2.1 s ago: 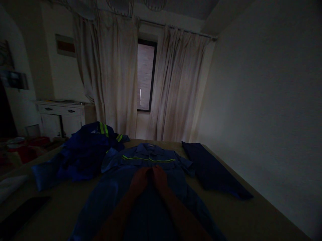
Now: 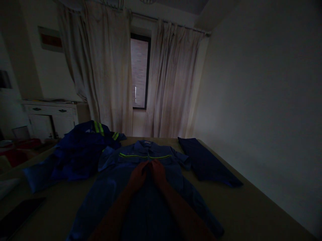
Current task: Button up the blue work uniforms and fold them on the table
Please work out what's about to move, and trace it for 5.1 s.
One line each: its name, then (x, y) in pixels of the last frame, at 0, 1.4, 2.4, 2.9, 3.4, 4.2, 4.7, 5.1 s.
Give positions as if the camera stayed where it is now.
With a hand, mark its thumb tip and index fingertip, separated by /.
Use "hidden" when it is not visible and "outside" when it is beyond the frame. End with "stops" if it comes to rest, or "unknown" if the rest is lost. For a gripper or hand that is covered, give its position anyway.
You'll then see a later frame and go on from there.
left hand: (144, 171)/(149, 162) (143, 167)/(146, 159) (144, 169)/(148, 161) (143, 170)/(148, 162) (144, 169)/(148, 162) (142, 166)/(141, 159) stops
right hand: (149, 163)/(149, 166) (149, 164)/(148, 166) (148, 165)/(147, 166) (147, 164)/(148, 167) (147, 165)/(148, 167) (145, 168)/(146, 167) stops

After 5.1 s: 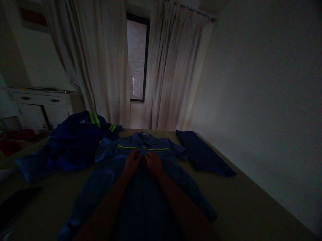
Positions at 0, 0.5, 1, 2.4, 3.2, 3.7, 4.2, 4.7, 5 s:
left hand: (142, 155)/(140, 151) (143, 154)/(141, 150) (141, 154)/(140, 150) (144, 167)/(145, 169) (151, 179)/(144, 186) (153, 170)/(148, 176) (153, 168)/(148, 174) (153, 169)/(151, 172) (154, 170)/(152, 172)
right hand: (143, 157)/(144, 159) (143, 157)/(144, 159) (149, 152)/(149, 152) (146, 175)/(145, 176) (148, 199)/(150, 191) (151, 194)/(150, 195) (150, 186)/(154, 185) (150, 185)/(157, 184) (150, 184)/(158, 184)

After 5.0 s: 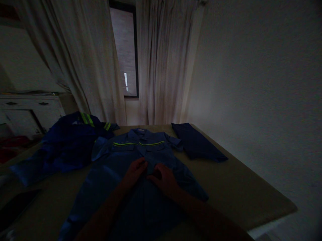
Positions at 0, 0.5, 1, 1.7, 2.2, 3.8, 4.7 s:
left hand: (149, 162)/(148, 165) (149, 174)/(154, 165) (145, 181)/(152, 164) stops
right hand: (147, 176)/(154, 175) (147, 177)/(154, 175) (149, 177)/(155, 176) (150, 181)/(154, 177) (148, 181)/(156, 178) (147, 211)/(152, 199) (149, 180)/(148, 182)

